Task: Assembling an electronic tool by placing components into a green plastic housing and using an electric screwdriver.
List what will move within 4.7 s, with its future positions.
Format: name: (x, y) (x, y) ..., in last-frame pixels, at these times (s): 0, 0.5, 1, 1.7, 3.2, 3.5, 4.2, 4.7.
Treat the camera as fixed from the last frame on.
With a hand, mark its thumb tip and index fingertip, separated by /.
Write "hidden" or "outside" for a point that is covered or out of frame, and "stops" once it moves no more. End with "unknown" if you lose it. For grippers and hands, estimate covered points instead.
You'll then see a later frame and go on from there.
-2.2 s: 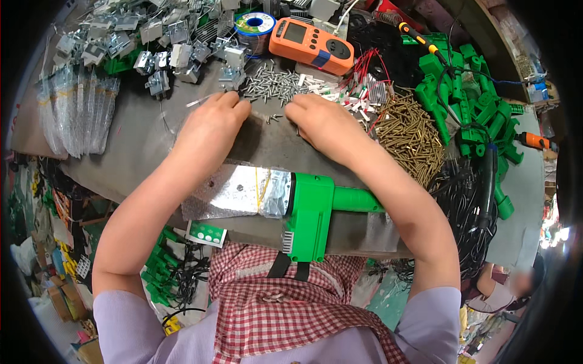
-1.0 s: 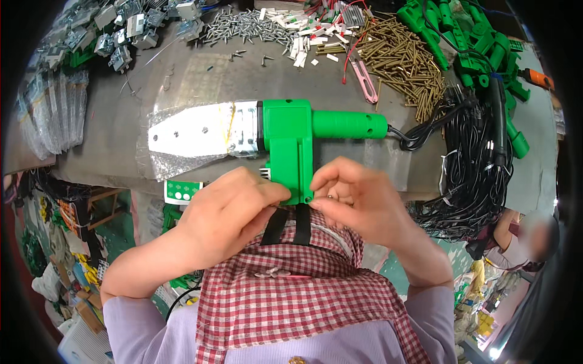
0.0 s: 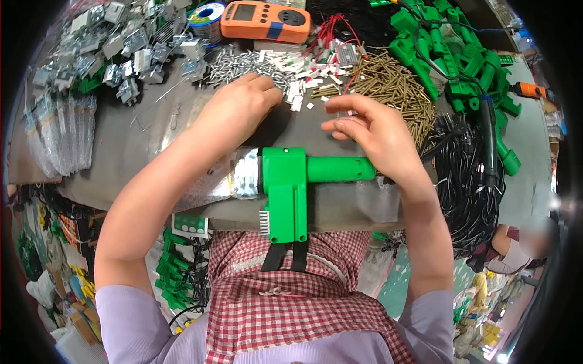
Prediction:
green welding tool with plate and power cord: (285, 176) (285, 176) (285, 176) (285, 176) (268, 195) (265, 174) (298, 202) (304, 197)
dark electric screwdriver: (488, 139) (488, 139) (488, 139) (488, 139) (488, 139) (488, 139) (488, 139) (483, 163)
small silver screws: (337, 149) (377, 156) hidden hidden hidden hidden hidden hidden
left hand: (265, 108)/(271, 99) (292, 119)/(300, 106) (345, 163)/(355, 147) (360, 131)/(371, 121) (297, 153)/(294, 143) (268, 191)/(251, 150) (318, 205)/(335, 168) (346, 204)/(356, 174)
right hand: (336, 121)/(328, 105) (376, 157)/(375, 138) (346, 190)/(354, 179) (393, 143)/(393, 137) (287, 200)/(290, 178) (307, 186)/(316, 158) (450, 144)/(458, 136) (483, 161)/(482, 135)

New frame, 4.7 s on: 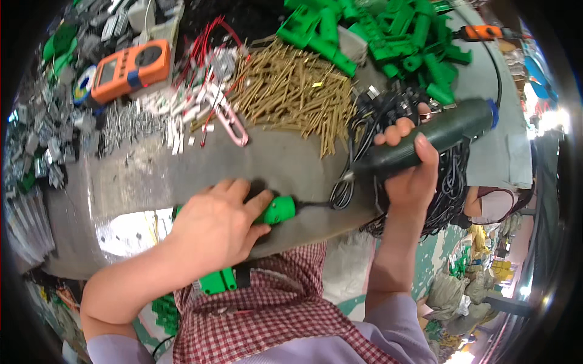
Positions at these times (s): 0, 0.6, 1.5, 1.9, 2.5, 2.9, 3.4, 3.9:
green welding tool with plate and power cord: (210, 241) (214, 240) (209, 246) (212, 247) (206, 233) (216, 232) (219, 226) (232, 190)
dark electric screwdriver: (428, 138) (349, 226) (394, 181) (371, 167) (387, 210) (348, 224) (367, 251) (279, 350)
left hand: (261, 231)/(265, 196) (265, 233)/(269, 196) (247, 234)/(256, 202) (241, 232)/(255, 197) (261, 221)/(266, 188) (268, 223)/(266, 196) (271, 216)/(269, 191) (281, 172)/(267, 152)
right hand: (424, 140)/(421, 103) (311, 268)/(341, 166) (392, 189)/(366, 159) (350, 177)/(346, 180) (383, 232)/(387, 123) (328, 271)/(359, 127) (327, 288)/(372, 128) (294, 355)/(310, 237)

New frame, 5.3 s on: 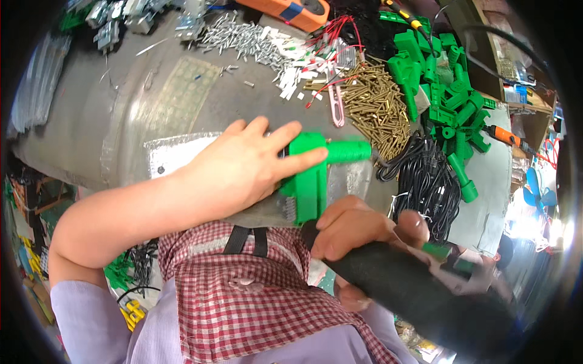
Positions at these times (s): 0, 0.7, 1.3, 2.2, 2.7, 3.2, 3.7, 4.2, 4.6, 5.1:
green welding tool with plate and power cord: (308, 164) (302, 197) (298, 195) (298, 195) (298, 194) (286, 193) (283, 191) (289, 193) (297, 195) (298, 193)
dark electric screwdriver: (410, 287) (449, 192) (396, 191) (382, 199) (385, 201) (381, 215) (380, 218) (379, 221) stops
left hand: (265, 180)/(321, 154) (272, 205)/(309, 200) (269, 224)/(290, 154) (269, 219)/(291, 148) (272, 228)/(291, 145) (257, 211)/(279, 152) (260, 215)/(276, 155) (264, 217)/(279, 156) (275, 221)/(283, 159) (276, 219)/(284, 160)
right hand: (356, 317)/(431, 206) (421, 188)/(403, 146) (442, 196)/(428, 165) (423, 197)/(415, 178) (428, 202)/(419, 182) (425, 216)/(417, 191) (424, 222)/(419, 194) (421, 224)/(416, 201) (419, 225)/(414, 206) (419, 226)/(414, 206)

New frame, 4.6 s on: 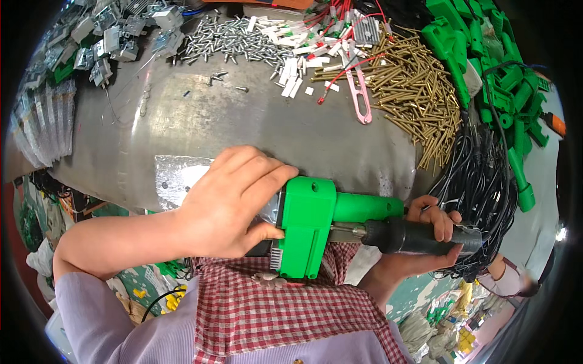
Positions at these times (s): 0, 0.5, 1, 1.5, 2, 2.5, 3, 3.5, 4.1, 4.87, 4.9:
green welding tool with plate and power cord: (308, 211) (309, 209) (300, 201) (296, 193) (122, 282) (122, 203) hidden hidden hidden hidden hidden
dark electric screwdriver: (419, 238) (419, 237) (439, 223) (512, 181) stops
bubble-wrapped heating plate with white wires: hidden hidden hidden hidden hidden hidden hidden (40, 122) (190, 177) (221, 181) (223, 177)
black plastic spacer: hidden hidden hidden hidden hidden hidden hidden (322, 168) (325, 173) (321, 205) (328, 199)
left hand: (283, 238)/(291, 170) (285, 237)/(291, 171) (271, 231)/(287, 170) (358, 197)/(407, 177) (32, 252)/(40, 252) (111, 213)/(110, 211) (116, 186)/(113, 183) (36, 112)/(24, 112) (230, 213)/(233, 171) (285, 209)/(317, 154) (283, 209)/(316, 162)
right hand: (461, 244)/(459, 219) (461, 246)/(460, 219) (479, 215)/(462, 181) (447, 152)/(454, 127) (400, 28)/(403, 26) (427, 30)/(432, 28) (346, 134)/(358, 85) (329, 188)/(328, 153) (327, 193)/(329, 158) (312, 193)/(360, 117) (315, 188)/(359, 108)

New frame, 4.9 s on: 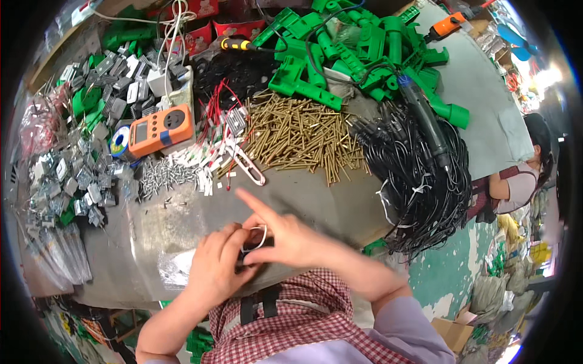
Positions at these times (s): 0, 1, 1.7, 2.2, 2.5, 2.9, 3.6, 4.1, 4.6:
bubble-wrapped heating plate with white wires: (199, 264) (215, 262) (215, 262) (215, 262) (215, 262) (215, 262) (215, 262) (210, 264) (206, 260)
green plastic housing: hidden (403, 48) (212, 208) (188, 206) (205, 205) (215, 215) (223, 209) (266, 221) (266, 236)
long brass screws: hidden hidden (352, 154) (339, 148) (341, 145) (263, 212) hidden hidden hidden
left hand: (250, 270)/(244, 227) (266, 269)/(250, 226) (197, 220)/(195, 193) (186, 227)/(177, 199) (197, 227)/(192, 197) (220, 240)/(199, 209) (237, 236)/(218, 200) (262, 270)/(245, 230) (262, 266)/(244, 231)
right hand: (248, 243)/(251, 178) (383, 54)/(406, 45) (350, 161)/(352, 151) (349, 158)/(343, 148) (343, 151)/(345, 142) (272, 208)/(263, 199) (266, 223)/(250, 209) (321, 221)/(287, 201) (311, 241)/(290, 216)

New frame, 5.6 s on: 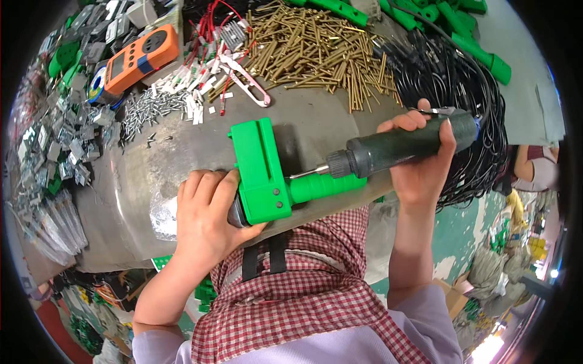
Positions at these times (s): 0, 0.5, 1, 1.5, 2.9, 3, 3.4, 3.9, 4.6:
dark electric screwdriver: (401, 146) (393, 151) (396, 148) (399, 148) (395, 178) (396, 180) (395, 178) (467, 84) (392, 98)
bubble-wrapped heating plate with white wires: (193, 214) (190, 215) (193, 213) (194, 212) (194, 204) (195, 206) (195, 206) (197, 208) (205, 204)
left hand: (253, 217)/(237, 175) (251, 217)/(234, 175) (255, 218)/(237, 173) (268, 229)/(236, 177) (254, 217)/(240, 171) (254, 219)/(241, 173) (256, 218)/(242, 170) (239, 203)/(220, 168) (180, 265)/(179, 257)
right hand: (449, 125)/(426, 101) (441, 130)/(421, 105) (445, 136)/(426, 108) (444, 132)/(426, 101) (447, 170)/(435, 141) (449, 173)/(436, 144) (447, 173)/(436, 145) (480, 47)/(456, 55) (180, 264)/(173, 256)

